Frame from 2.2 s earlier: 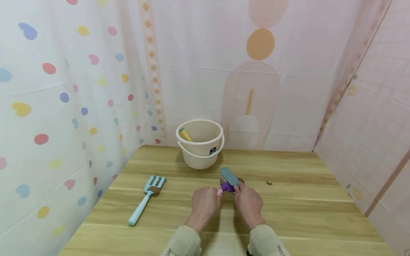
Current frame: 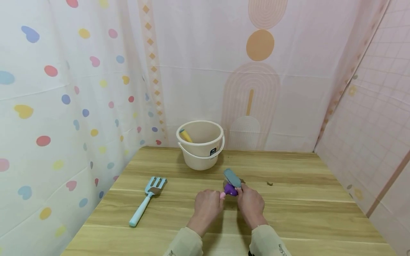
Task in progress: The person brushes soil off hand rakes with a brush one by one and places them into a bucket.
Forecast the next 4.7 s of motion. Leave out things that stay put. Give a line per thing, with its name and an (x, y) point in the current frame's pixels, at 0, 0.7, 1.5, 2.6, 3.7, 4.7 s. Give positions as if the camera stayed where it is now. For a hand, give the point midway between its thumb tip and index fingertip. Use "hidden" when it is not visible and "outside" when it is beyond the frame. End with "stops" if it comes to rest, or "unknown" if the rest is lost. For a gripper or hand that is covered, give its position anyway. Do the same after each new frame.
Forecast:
blue-gray cleaning brush: (234, 180) (242, 177) (239, 179) (235, 182) (239, 182) (239, 183)

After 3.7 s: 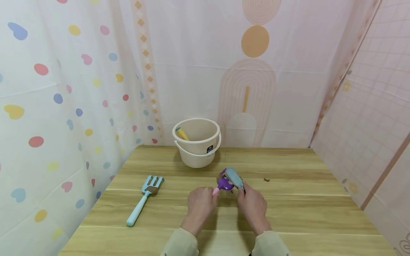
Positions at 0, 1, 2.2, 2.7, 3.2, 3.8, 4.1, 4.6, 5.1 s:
purple hand rake with pink handle: (223, 184) (221, 184) (222, 186) (225, 188) (226, 189) (228, 190) stops

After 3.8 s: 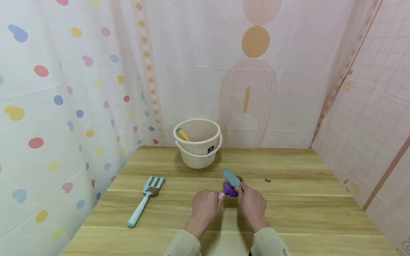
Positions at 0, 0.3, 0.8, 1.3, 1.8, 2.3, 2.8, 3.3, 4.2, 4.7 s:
blue-gray cleaning brush: (233, 179) (235, 179) (238, 174) (235, 180) (239, 180) (241, 178) (242, 169) (240, 175) (244, 175) (230, 180)
right hand: (228, 185) (230, 185) (232, 181) (230, 184) (234, 185) (236, 185) (235, 177) (234, 181) (236, 182) (228, 184)

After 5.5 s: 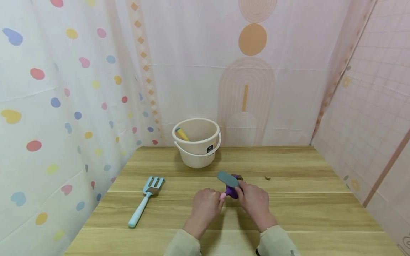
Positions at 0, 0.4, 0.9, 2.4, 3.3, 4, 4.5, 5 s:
purple hand rake with pink handle: (230, 192) (231, 193) (231, 191) (232, 194) (229, 188) (224, 182) stops
blue-gray cleaning brush: (229, 180) (236, 179) (234, 178) (233, 179) (243, 172) (241, 173) stops
right hand: (227, 185) (232, 184) (230, 182) (230, 186) (237, 179) (236, 180) (236, 181) (237, 183)

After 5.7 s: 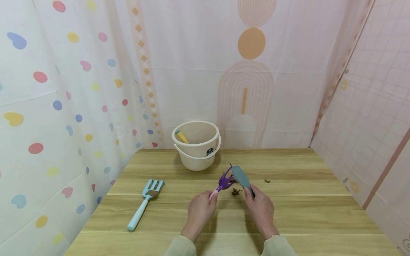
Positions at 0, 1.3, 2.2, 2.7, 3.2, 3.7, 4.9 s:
purple hand rake with pink handle: (223, 183) (225, 185) (225, 174) (226, 173) (217, 176) (217, 175) (219, 178)
blue-gray cleaning brush: (242, 178) (243, 179) (223, 184) (226, 181) (229, 178) (232, 178) (235, 178)
left hand: (206, 195) (207, 195) (204, 193) (205, 192) (204, 187) (202, 186) (203, 194)
right hand: (236, 187) (237, 187) (223, 188) (224, 188) (225, 186) (227, 187) (230, 185)

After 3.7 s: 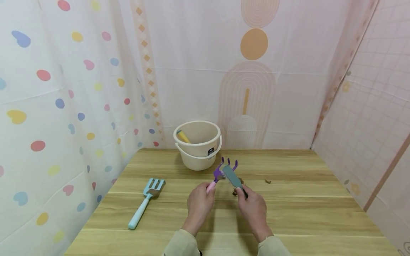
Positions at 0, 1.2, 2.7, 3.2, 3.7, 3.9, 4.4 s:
purple hand rake with pink handle: (218, 175) (220, 178) (219, 180) (219, 183) (218, 180) (218, 181) (219, 183)
blue-gray cleaning brush: (233, 178) (236, 178) (237, 180) (241, 180) (235, 182) (236, 181) (241, 181)
left hand: (203, 186) (204, 194) (204, 196) (203, 199) (203, 193) stops
right hand: (228, 187) (231, 185) (234, 187) (236, 186) (232, 187) (233, 188) (238, 187)

